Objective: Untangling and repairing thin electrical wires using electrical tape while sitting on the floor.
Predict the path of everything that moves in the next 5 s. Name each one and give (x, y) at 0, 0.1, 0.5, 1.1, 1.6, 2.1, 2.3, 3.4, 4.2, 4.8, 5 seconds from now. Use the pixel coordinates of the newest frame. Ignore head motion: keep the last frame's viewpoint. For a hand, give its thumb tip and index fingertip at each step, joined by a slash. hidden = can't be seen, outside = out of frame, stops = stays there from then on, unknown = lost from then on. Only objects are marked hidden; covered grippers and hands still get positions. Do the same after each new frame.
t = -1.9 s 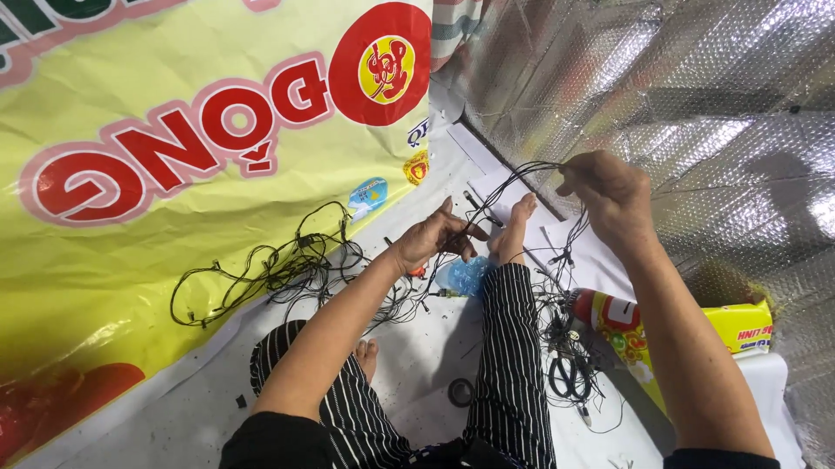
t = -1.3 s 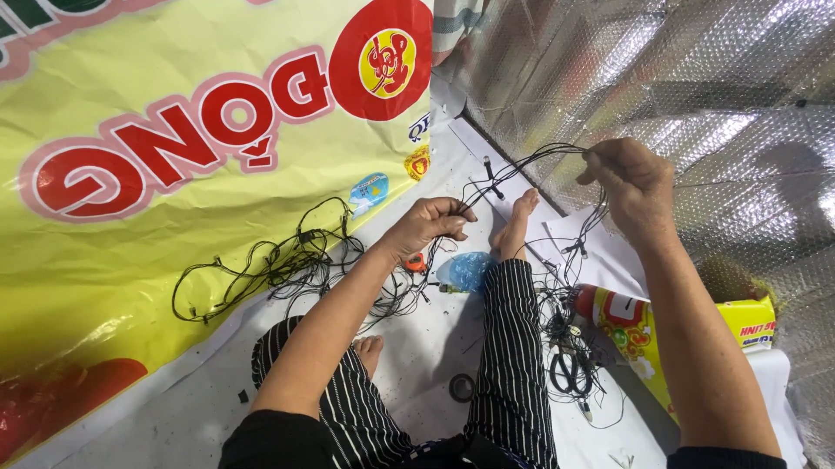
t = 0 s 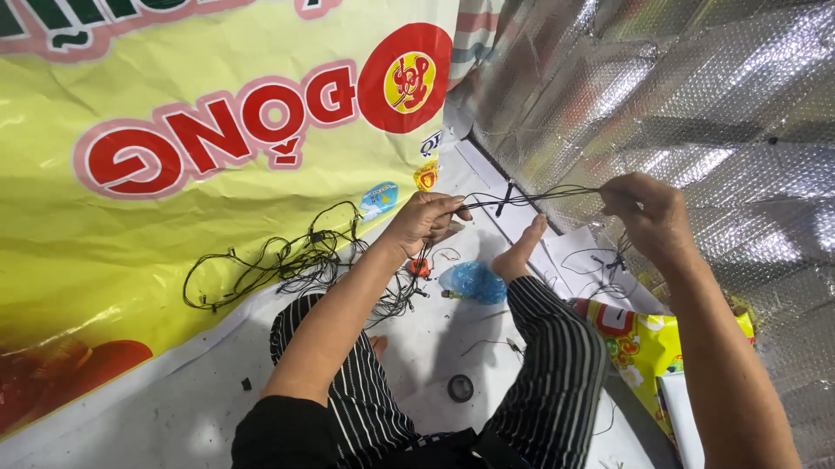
black string-light wire bundle: (532, 198) (532, 198) (526, 205) (521, 216) (534, 196) (553, 184) (563, 185) (588, 165) (548, 195) (537, 199) (539, 200)
left hand: (458, 200)/(464, 215) (457, 203)/(463, 215) (454, 197)/(460, 216) (477, 198)/(475, 207) (520, 188)/(517, 192) (555, 189)/(544, 197) (562, 179)/(556, 191) (550, 170)/(556, 187) (508, 177)/(509, 190) (507, 182)/(506, 189) (502, 186)/(501, 192)
right hand: (609, 197)/(604, 191) (611, 197)/(605, 192) (603, 212)/(596, 206) (578, 244)/(572, 235) (547, 262)/(547, 233) (559, 189)/(554, 180) (567, 188)/(563, 184) (637, 184)/(635, 186) (594, 211)/(595, 211) (575, 220)/(574, 211) (581, 216)/(581, 215)

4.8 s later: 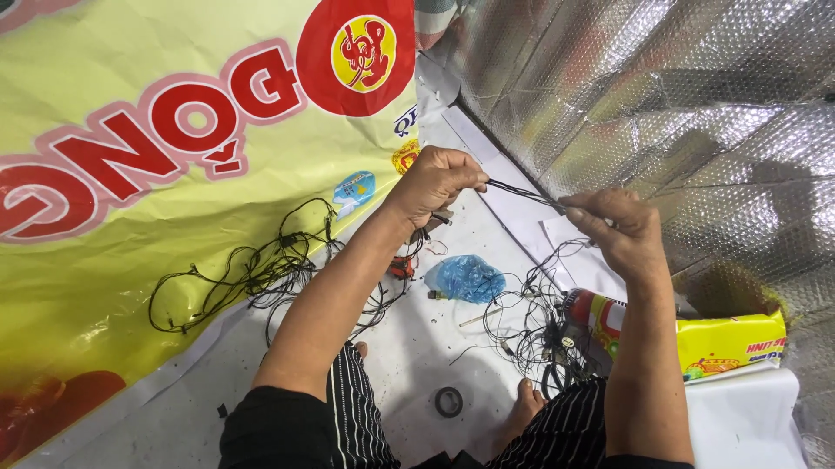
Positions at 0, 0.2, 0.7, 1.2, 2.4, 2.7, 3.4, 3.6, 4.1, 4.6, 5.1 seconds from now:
black string-light wire bundle: (522, 193) (525, 192) (539, 199) (545, 212) (532, 210) (532, 203) (550, 181) (563, 183) (579, 201) (573, 208) (571, 203)
left hand: (483, 176)/(482, 184) (479, 179)/(479, 186) (492, 167)/(508, 206) (527, 193)/(541, 212) (524, 210)/(528, 214) (523, 200)/(522, 213) (457, 192)/(490, 199) (467, 216)/(506, 252) (476, 258)/(482, 246) (457, 238)/(465, 237) (450, 215)/(452, 221)
right hand: (569, 214)/(569, 202) (576, 209)/(577, 208) (582, 205)/(584, 208) (558, 215)/(558, 219) (537, 217)/(535, 213) (541, 202)/(536, 206) (619, 186)/(612, 199) (650, 185)/(644, 195) (700, 191)/(703, 194) (696, 206)/(694, 208) (697, 211)/(698, 214)

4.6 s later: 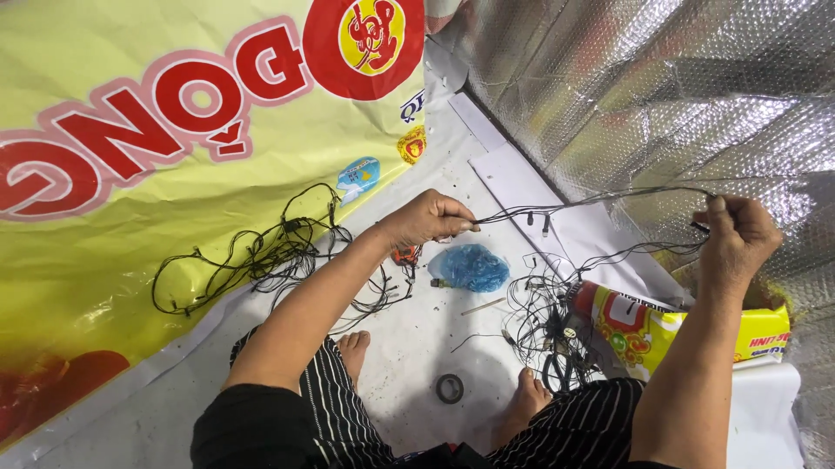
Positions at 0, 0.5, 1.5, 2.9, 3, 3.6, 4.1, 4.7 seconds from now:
black string-light wire bundle: (587, 201) (585, 196) (581, 203) (542, 188) (542, 187) (531, 202) (542, 225) (542, 210)
left hand: (466, 229)/(475, 228) (460, 204)/(462, 211) (455, 196)/(463, 200) (412, 162)/(411, 166) (412, 162)/(411, 166) (477, 189)/(478, 197) (537, 221)/(538, 227) (506, 190)/(523, 220)
right hand: (715, 202)/(713, 204) (716, 207)/(717, 210) (711, 218)/(711, 216) (673, 226)/(666, 222) (671, 225)/(666, 221) (587, 269)/(582, 259) (548, 228)/(544, 219) (574, 221)/(572, 217)

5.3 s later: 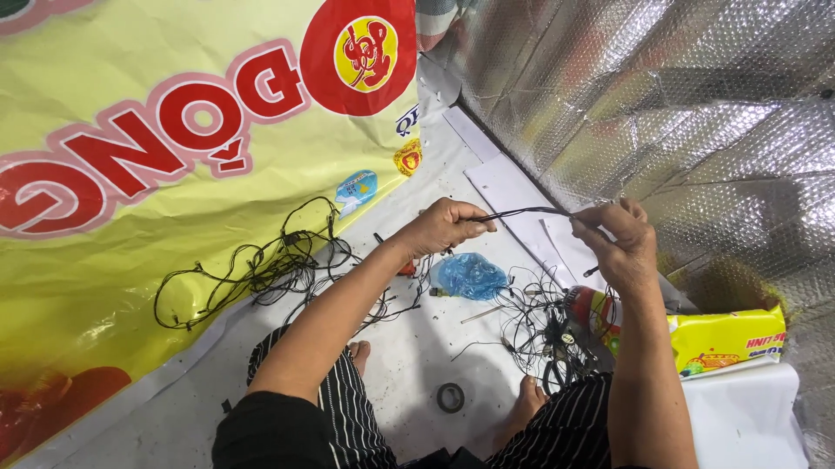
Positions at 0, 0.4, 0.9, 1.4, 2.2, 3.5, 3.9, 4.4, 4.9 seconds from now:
black string-light wire bundle: (528, 210) (517, 214) (516, 245) (512, 253) (502, 254) (506, 256) (501, 251) (482, 211) (477, 205)
left hand: (486, 231)/(492, 227) (469, 221)/(480, 223) (505, 238)/(511, 258) (496, 241)/(498, 252) (489, 253)/(491, 253) (498, 257)/(499, 261) (495, 250)/(493, 261) (452, 212)/(455, 224) (440, 210)/(447, 218)
right hand: (571, 222)/(573, 218) (562, 231)/(562, 231) (521, 252)/(519, 250) (548, 246)/(526, 232) (507, 272)/(504, 257) (509, 265)/(510, 256) (504, 251)/(505, 255) (473, 314)/(475, 320) (462, 416)/(445, 400)

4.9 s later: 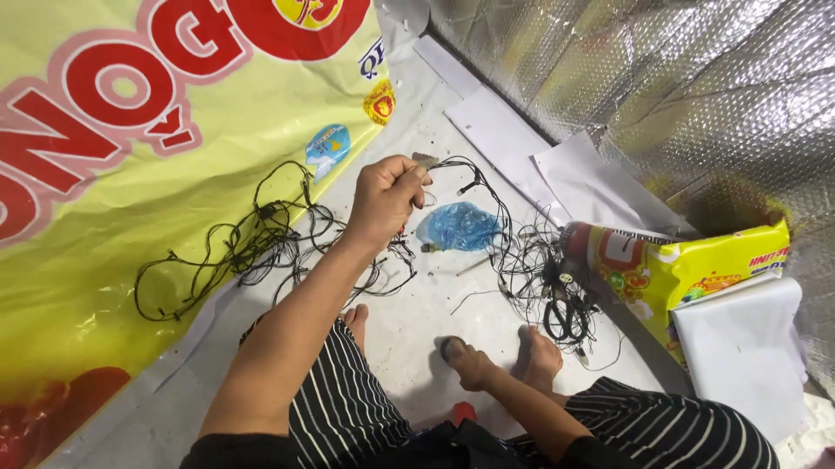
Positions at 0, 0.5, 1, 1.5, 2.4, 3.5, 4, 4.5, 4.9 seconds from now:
black string-light wire bundle: (462, 163) (456, 167) (458, 173) (471, 195) (494, 217) (483, 221) (490, 224) (485, 213) (487, 224)
black electrical tape roll: (451, 349) (450, 351) (442, 284) (483, 215) (462, 211) (490, 233) (515, 229) (514, 228) (502, 242)
left hand: (420, 174)/(428, 183) (417, 180)/(424, 189) (423, 177)/(430, 182) (454, 197)/(466, 187) (457, 215)/(446, 219) (490, 254)/(481, 235) (468, 252)/(479, 229) (475, 256)/(477, 227) (492, 269)/(489, 236)
right hand: (471, 372)/(453, 358) (472, 383)/(462, 375) (465, 303)/(463, 299) (511, 239)/(525, 226) (525, 249)/(518, 223) (502, 243)/(504, 220) (525, 230)/(517, 201) (520, 233)/(506, 205) (499, 240)/(490, 211)

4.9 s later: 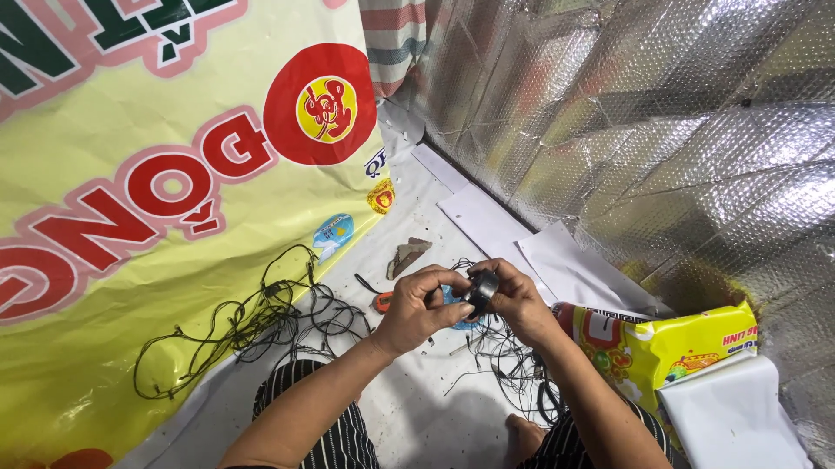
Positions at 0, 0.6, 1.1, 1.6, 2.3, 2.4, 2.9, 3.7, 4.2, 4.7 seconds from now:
black string-light wire bundle: (466, 276) (486, 279) (483, 286) (482, 294) (483, 307) (484, 308) (481, 309) (479, 311) (479, 315) (473, 300)
black electrical tape roll: (480, 293) (468, 283) (461, 279) (461, 283) (464, 293) (464, 295) (460, 297) (459, 299) (461, 312) (452, 289)
left hand: (470, 311)/(467, 285) (470, 305)/(469, 296) (470, 299)/(468, 290) (469, 306)/(468, 294) (470, 313)/(468, 301) (469, 314)/(468, 305) (460, 315)/(461, 307) (463, 317)/(462, 309) (457, 326)/(460, 317) (461, 309)/(458, 302)
right hand: (478, 291)/(470, 268) (493, 294)/(493, 259) (483, 295)/(482, 282) (487, 295)/(484, 297) (486, 308)/(489, 303) (488, 308)/(489, 307) (487, 313)/(485, 307) (485, 309)/(482, 306) (485, 317)/(489, 320) (474, 307)/(473, 291)

